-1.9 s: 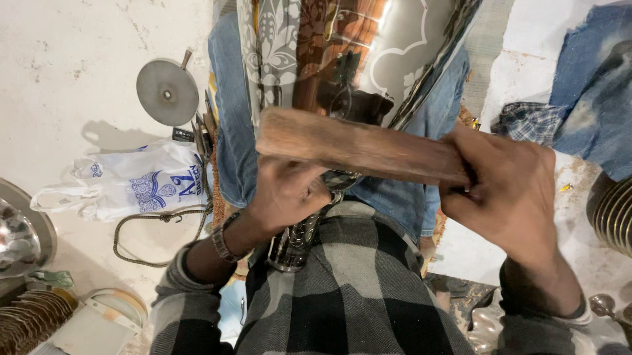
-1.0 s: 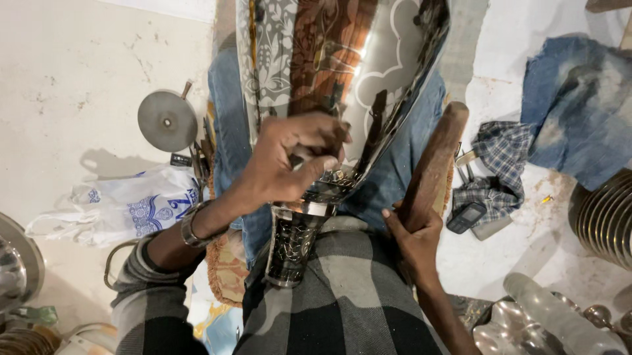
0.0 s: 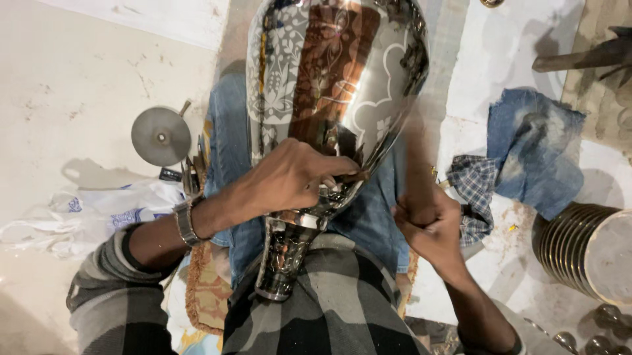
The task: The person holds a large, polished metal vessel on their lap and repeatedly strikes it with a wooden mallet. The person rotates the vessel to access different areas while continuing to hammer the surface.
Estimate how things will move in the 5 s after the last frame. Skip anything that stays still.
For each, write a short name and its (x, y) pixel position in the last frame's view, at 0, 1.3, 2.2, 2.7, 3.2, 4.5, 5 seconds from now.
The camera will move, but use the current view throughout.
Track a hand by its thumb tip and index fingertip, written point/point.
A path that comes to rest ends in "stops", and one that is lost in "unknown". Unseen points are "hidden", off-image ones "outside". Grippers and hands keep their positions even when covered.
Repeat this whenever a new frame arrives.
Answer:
wooden mallet stick: (420, 168) (320, 161) (419, 208) (398, 200) (460, 192) (350, 158) (394, 202)
small metal chisel: (348, 177) hidden (349, 195) (352, 188) (344, 186) hidden (340, 183)
left hand: (313, 177)/(351, 166) (303, 189)/(308, 175) (315, 188)/(355, 182) (313, 175)/(360, 180) (306, 178)/(350, 176) (301, 188)/(319, 170) (306, 177)/(346, 175)
right hand: (400, 213)/(405, 202) (399, 173)/(390, 159) (389, 234)/(394, 221) (373, 241)/(383, 230) (395, 231)/(401, 223) (406, 195)/(403, 182) (381, 245)/(388, 232)

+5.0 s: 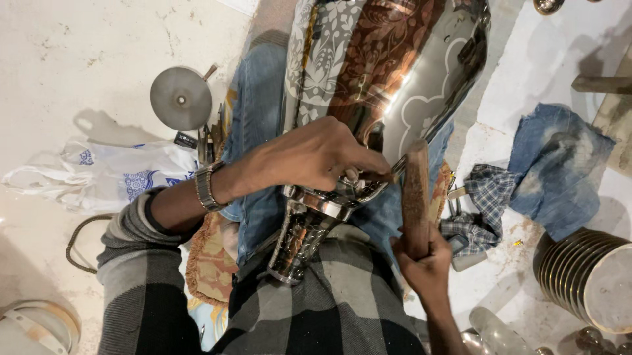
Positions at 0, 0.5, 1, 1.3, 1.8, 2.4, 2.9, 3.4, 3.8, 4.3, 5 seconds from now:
wooden mallet stick: (416, 202) (416, 210) (488, 177) (394, 150) (396, 79) (437, 209) (419, 219) (434, 188) (409, 68) (312, 89) (384, 164)
small metal chisel: (373, 177) (372, 187) (365, 171) (356, 166) (340, 158) (370, 180) (365, 193) (361, 170) (329, 148) (320, 152) hidden
left hand: (337, 166)/(380, 169) (349, 165)/(391, 182) (332, 168)/(369, 160) (324, 170)/(345, 152) (321, 165)/(343, 147) (343, 164)/(379, 178) (357, 172)/(382, 192) (329, 162)/(360, 160) (314, 151)/(331, 138) (310, 158)/(318, 147) (334, 169)/(358, 161)
right hand: (395, 243)/(405, 232) (404, 234)/(417, 229) (430, 225)/(435, 206) (449, 191)/(451, 176) (431, 177)/(434, 162) (404, 236)/(416, 232) (402, 229)/(409, 241) (430, 222)/(437, 211) (429, 171)/(433, 150) (405, 146)/(402, 133) (426, 217)/(427, 201)

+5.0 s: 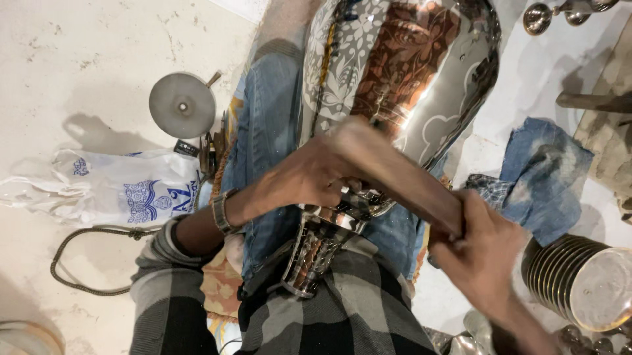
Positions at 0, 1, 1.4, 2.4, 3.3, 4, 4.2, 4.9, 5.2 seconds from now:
wooden mallet stick: (400, 177) (425, 220) (405, 173) (322, 102) (442, 205) (438, 246) (504, 270) (421, 160) (396, 86)
small metal chisel: hidden (372, 196) (360, 185) (330, 159) (379, 190) (377, 202) (370, 194) (357, 171) (336, 162)
left hand: (351, 182)/(377, 175) (369, 183)/(392, 200) (350, 185)/(366, 170) (323, 166)/(334, 151) (364, 178)/(391, 192) (355, 183)/(386, 199) (351, 175)/(380, 193) (327, 170)/(365, 161) (319, 168)/(340, 149)
right hand: (443, 230)/(444, 214) (421, 240)/(435, 236) (438, 219)/(443, 212) (408, 152)/(404, 134) (398, 241)/(408, 235) (416, 237)/(427, 239) (424, 236)/(434, 242) (439, 217)/(441, 207) (442, 167)/(441, 157)

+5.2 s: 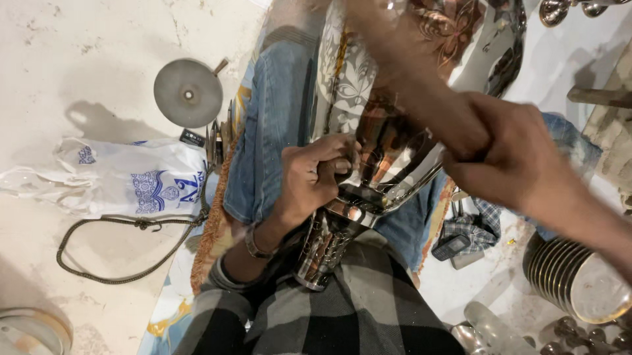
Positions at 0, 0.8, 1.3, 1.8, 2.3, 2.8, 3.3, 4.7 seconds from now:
wooden mallet stick: (415, 79) (377, 132) (469, 218) (450, 190) (472, 232) (416, 181) (395, 115) (444, 156)
small metal chisel: (351, 156) (366, 174) (376, 187) (384, 186) (374, 187) (351, 167) (349, 152) (372, 161)
left hand: (333, 162)/(356, 143) (331, 157)/(352, 147) (351, 172)/(381, 175) (361, 166)/(396, 185) (360, 177)/(383, 189) (344, 175)/(366, 169) (325, 151)/(353, 144) (341, 165)/(385, 152)
right hand: (460, 164)/(459, 154) (448, 159)/(448, 143) (447, 233)/(458, 208) (424, 228)/(439, 222) (442, 232)/(444, 229) (448, 224)/(454, 208) (454, 180)/(451, 161) (426, 219)/(440, 208)

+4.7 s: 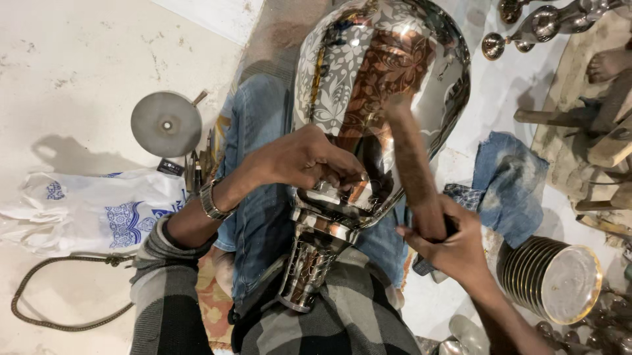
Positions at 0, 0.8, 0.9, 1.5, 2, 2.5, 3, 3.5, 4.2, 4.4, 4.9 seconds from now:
wooden mallet stick: (415, 173) (383, 105) (353, 138) (288, 109) (285, 81) (297, 123) (288, 96) (431, 202) (464, 233) (439, 233) (455, 249)
small metal chisel: (351, 180) (335, 163) (327, 167) (308, 162) (302, 154) (312, 157) (292, 153) (395, 180) (406, 204) (404, 209) (398, 219)
large engraved metal vase: (367, 130) (364, 130) (365, 130) (367, 130) (370, 128) (369, 127) (371, 129) (374, 132) (384, 136) (384, 137) (379, 133)
left hand: (322, 185)/(362, 172) (326, 169)/(342, 162) (319, 167)/(336, 157) (309, 169)/(307, 152) (305, 169)/(307, 144) (307, 177)/(314, 147) (305, 163)/(298, 143) (364, 189)/(402, 168) (384, 187)/(415, 198) (389, 192)/(416, 207) (385, 201)/(406, 218)
right hand: (404, 233)/(416, 221) (420, 183)/(424, 170) (412, 168)/(414, 158) (358, 139)/(361, 111) (366, 134)/(363, 117) (358, 128)/(358, 108) (357, 136)/(362, 105) (385, 235)/(392, 226) (394, 246)/(406, 240) (387, 248)/(398, 243) (383, 237)/(390, 237)

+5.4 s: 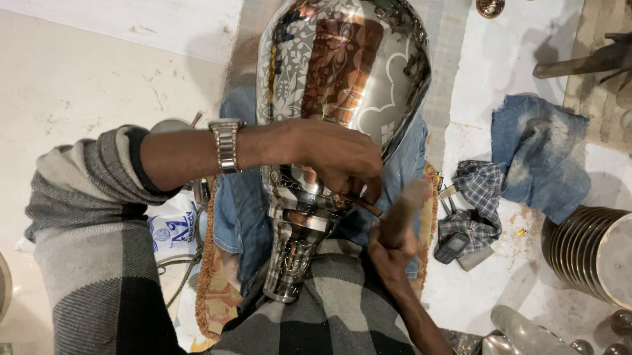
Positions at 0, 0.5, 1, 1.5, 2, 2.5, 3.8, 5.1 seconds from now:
wooden mallet stick: (401, 214) (399, 207) (438, 151) (366, 139) (421, 151) (484, 173) (401, 228) (360, 143)
small metal chisel: (363, 205) (366, 190) (351, 169) (323, 165) (361, 168) (366, 183) (355, 214) (324, 164)
left hand: (347, 188)/(365, 204) (337, 173)/(375, 185) (325, 175)/(354, 161) (317, 179)/(327, 149) (327, 181)/(360, 158) (333, 179)/(371, 174) (344, 197)/(359, 211) (308, 181)/(326, 156)
right hand: (371, 219)/(377, 222) (385, 229)/(394, 220) (412, 211)/(414, 194) (427, 180)/(426, 166) (375, 199)/(385, 193) (401, 216)/(412, 211) (379, 226)/(388, 232) (415, 185)/(417, 171)

